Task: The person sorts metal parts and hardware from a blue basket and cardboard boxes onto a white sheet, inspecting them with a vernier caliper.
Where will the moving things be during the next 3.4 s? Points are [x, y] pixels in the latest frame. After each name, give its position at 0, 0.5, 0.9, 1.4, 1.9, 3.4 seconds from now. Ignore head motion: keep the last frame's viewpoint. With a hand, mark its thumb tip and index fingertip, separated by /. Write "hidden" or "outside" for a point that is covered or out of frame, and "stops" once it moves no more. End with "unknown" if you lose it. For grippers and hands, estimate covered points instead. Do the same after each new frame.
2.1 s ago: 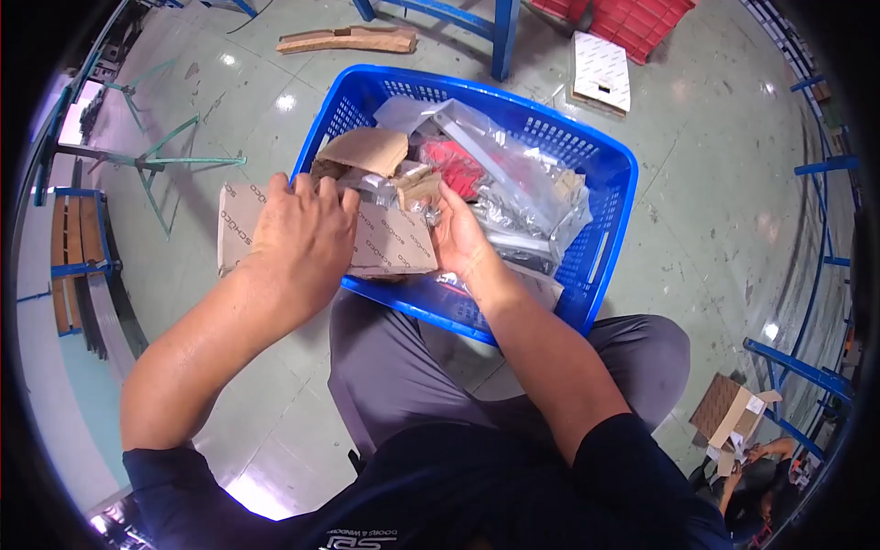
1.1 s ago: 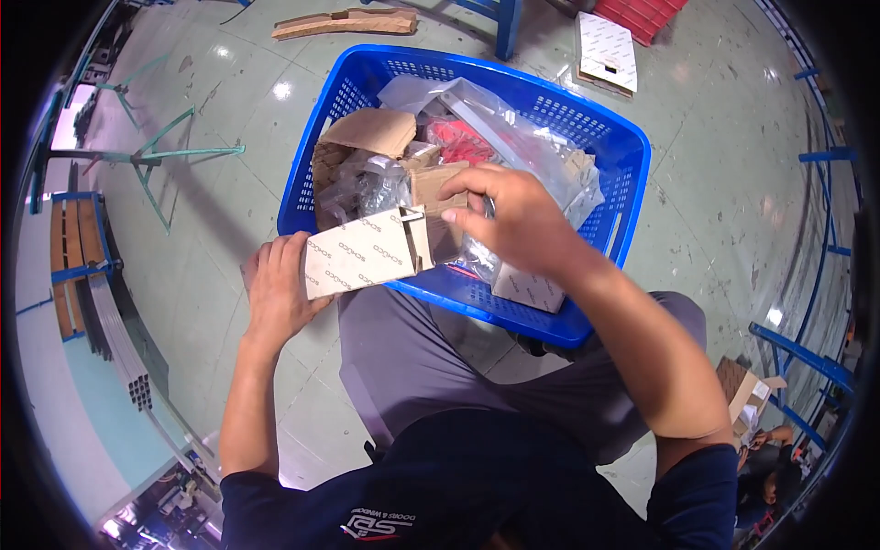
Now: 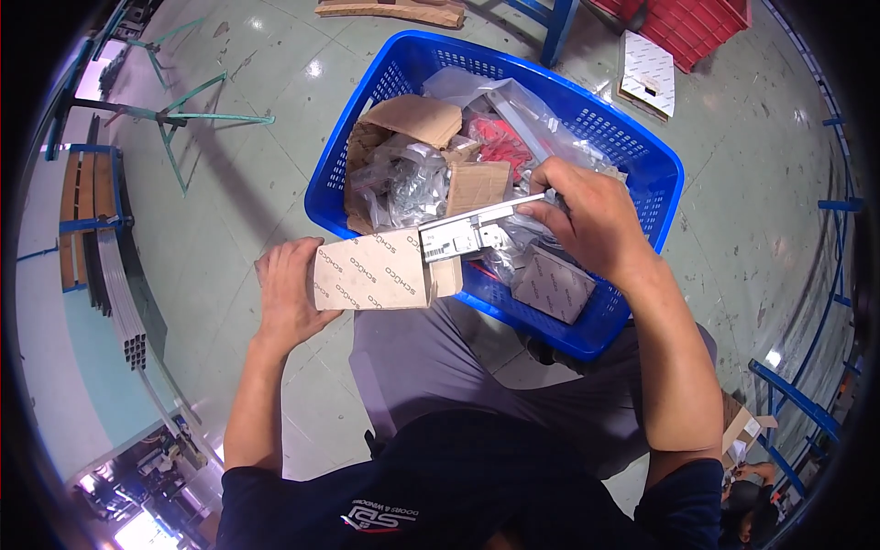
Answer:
beige printed Schüco carton: [355, 272] [396, 303] [426, 326] [412, 311] [403, 296] [421, 236]
silver lock mechanism: [470, 231] [481, 262] hidden hidden hidden hidden
left hand: [340, 301]/[320, 242] [380, 341]/[362, 272] [425, 377]/[386, 311] [416, 356]/[367, 297] [396, 336]/[354, 281] [391, 211]/[416, 195]
right hand: [526, 210]/[542, 188] [479, 271]/[495, 251] [512, 250]/[509, 224] [486, 264]/[496, 263] [452, 285]/[470, 260] [551, 174]/[571, 138]

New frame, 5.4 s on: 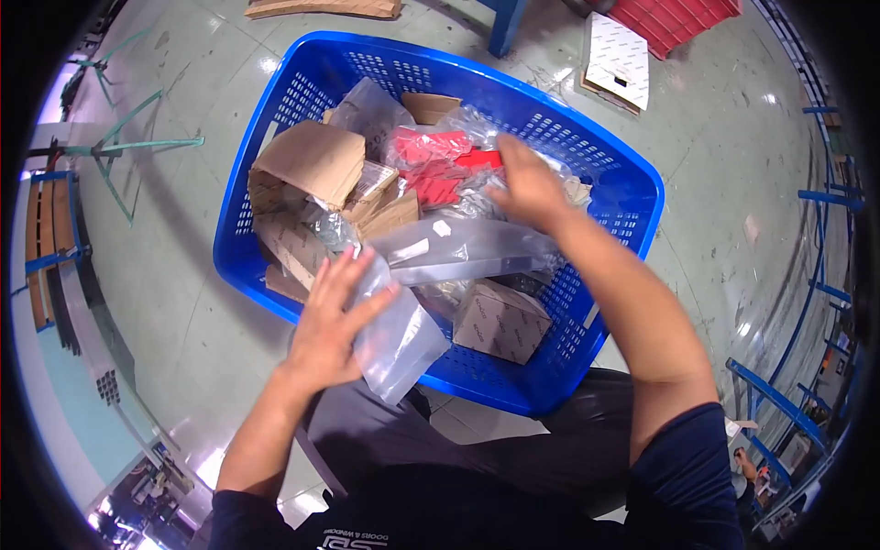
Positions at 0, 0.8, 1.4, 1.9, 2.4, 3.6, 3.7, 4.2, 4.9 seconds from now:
long clear bag with metal hardware: [406, 282] [440, 346] stops
long beige printed Schüco carton: hidden [541, 193] [523, 204] [412, 286] [356, 299] [343, 280] [344, 282] [320, 265] [320, 265]
small white carton: hidden hidden [525, 178] [414, 185] [412, 204] [491, 305] [491, 305] [501, 310] [455, 279]
clear bag with flat red plates: [481, 165] [465, 264] [487, 247] [503, 238] stops
left hand: [379, 329]/[383, 272] [513, 232]/[510, 189] [483, 185]/[494, 176] [362, 233]/[403, 200] [318, 287]/[347, 256] [321, 276]/[306, 233] [315, 277]/[301, 234] [471, 302]/[476, 284] [451, 305]/[433, 276]
right hand: [487, 176]/[499, 133] [470, 279]/[472, 274] [481, 297]/[470, 273] [558, 397]/[552, 377] [428, 228]/[425, 209] [518, 179]/[518, 178] [524, 174]/[521, 172] [501, 169]/[498, 168] [503, 164]/[505, 160]

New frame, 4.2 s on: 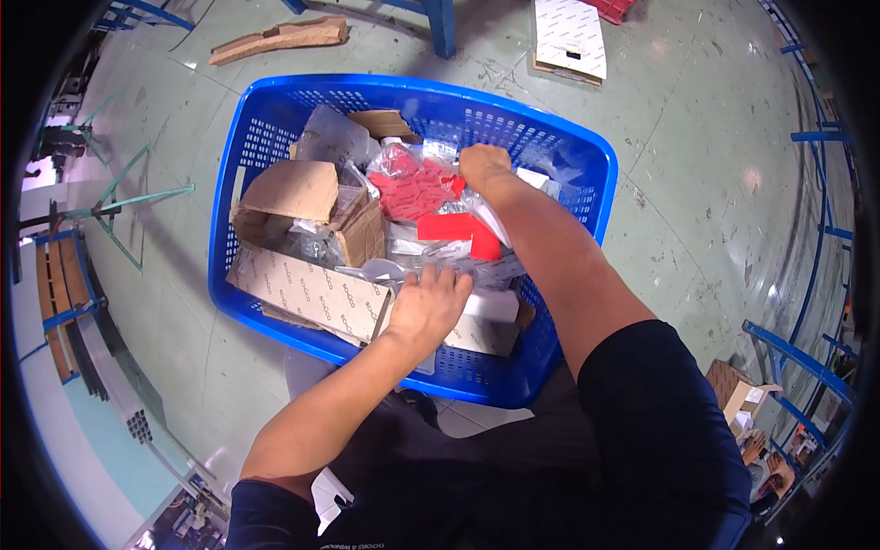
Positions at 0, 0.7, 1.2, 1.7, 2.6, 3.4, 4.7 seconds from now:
small white carton: [484, 305] [424, 281] [364, 233] [360, 211] [446, 283] [379, 260] [344, 194]
metal lock cylinder: hidden hidden [508, 139] [546, 200] [476, 158] [339, 177] hidden
left hand: [447, 302]/[449, 284] [417, 308]/[392, 283] [348, 297]/[371, 221] [324, 263]/[366, 212] [422, 374]/[457, 280] [402, 322]/[402, 250] [324, 251]/[366, 203]
right hand: [467, 166]/[466, 165] [466, 161]/[470, 157] [551, 120]/[540, 130] [548, 112]/[512, 154] [465, 126]/[418, 95] [340, 209]/[353, 203] [372, 296]/[362, 203]

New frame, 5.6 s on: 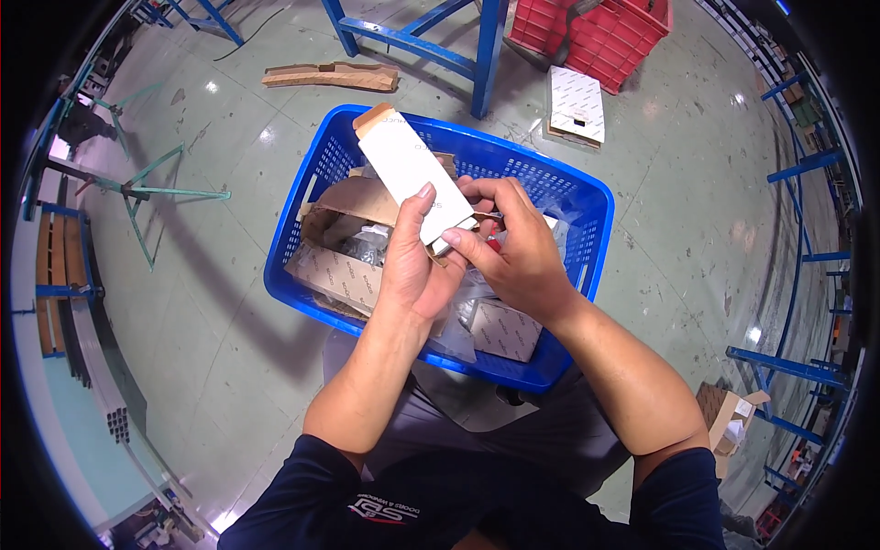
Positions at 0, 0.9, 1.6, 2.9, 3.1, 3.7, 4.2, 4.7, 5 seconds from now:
small white carton: [415, 176] [400, 182] [374, 173] [384, 191] [393, 195] [395, 189] [401, 190] [446, 260] [446, 295]
left hand: [422, 185]/[452, 174] [405, 183]/[438, 178] [377, 177]/[409, 171] [383, 193]/[413, 181] [397, 198]/[422, 180] [391, 191]/[421, 183] [412, 201]/[435, 188] [449, 301]/[462, 262] [450, 344]/[462, 299]
right hand: [453, 235]/[468, 193] [473, 220]/[483, 204] [438, 267]/[446, 245] [444, 267]/[440, 236] [452, 251]/[454, 225] [452, 249]/[450, 231] [452, 243]/[460, 220] [493, 186]/[477, 169] [467, 237]/[456, 222]

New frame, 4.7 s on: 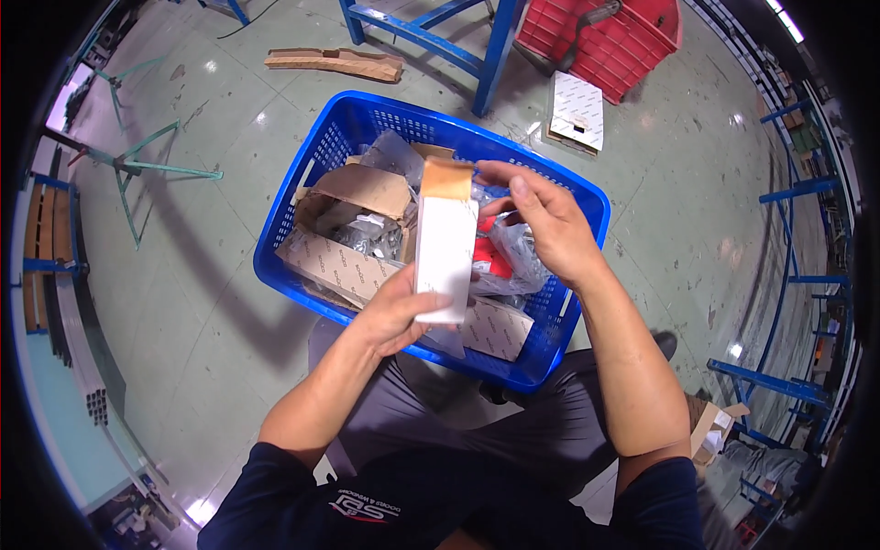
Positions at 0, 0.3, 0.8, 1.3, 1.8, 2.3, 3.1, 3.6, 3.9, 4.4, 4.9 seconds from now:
small white carton: [444, 254] [443, 289] [447, 290] [440, 275] [371, 224] [358, 236] stops
clear bag full of red parts: [444, 206] [444, 206] [444, 206] [444, 206] [444, 206] [455, 206] [510, 202] [481, 298] [486, 284] stops
clear bag with flat red plates: [495, 258] [495, 258] [495, 258] [495, 258] [495, 258] [495, 258] [495, 258] [495, 258] [472, 224] [480, 223] [480, 223]
clear bag with dark hardware: hidden hidden hidden hidden hidden hidden hidden hidden [531, 265] [537, 243] [457, 327]
left hand: [447, 295]/[460, 257] [445, 339]/[457, 295] [450, 341]/[460, 299] [447, 322]/[451, 273] [347, 240]/[364, 214] [331, 251]/[334, 220] [313, 253]/[309, 235] [315, 253]/[312, 238] stops
right hand: [502, 183]/[485, 166] [472, 232]/[462, 217] [465, 253]/[451, 232] [469, 269]/[441, 226] [522, 195]/[531, 149] [456, 216]/[472, 172] [522, 216]/[532, 204] [476, 274]/[478, 278] [490, 248]/[488, 239] [534, 239]/[522, 222] [498, 323]/[485, 324]

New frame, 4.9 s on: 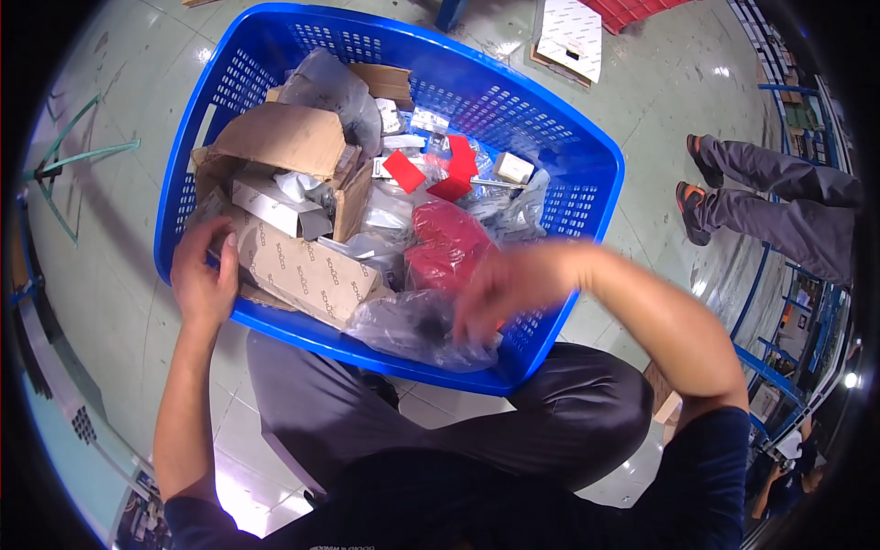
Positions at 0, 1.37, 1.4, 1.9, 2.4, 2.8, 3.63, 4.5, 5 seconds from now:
long silver lock faceplate bar: hidden [547, 195] [547, 195] [367, 245] [299, 257] [276, 247] [295, 267] [276, 259] [280, 276]
left hand: [231, 238]/[228, 221] [232, 230]/[228, 214] [228, 230]/[224, 214] [292, 202]/[336, 168] [238, 235]/[247, 209] [205, 242]/[208, 214] [212, 255]/[216, 224] [200, 263]/[205, 239] [183, 272]/[198, 241]
right hand: [474, 321]/[456, 315] [665, 322]/[676, 330] [662, 331]/[674, 335] [501, 311]/[452, 374] [481, 329]/[456, 291] [479, 304]/[484, 242] [493, 272]/[496, 235] [520, 245]/[521, 247] [496, 331]/[507, 260]

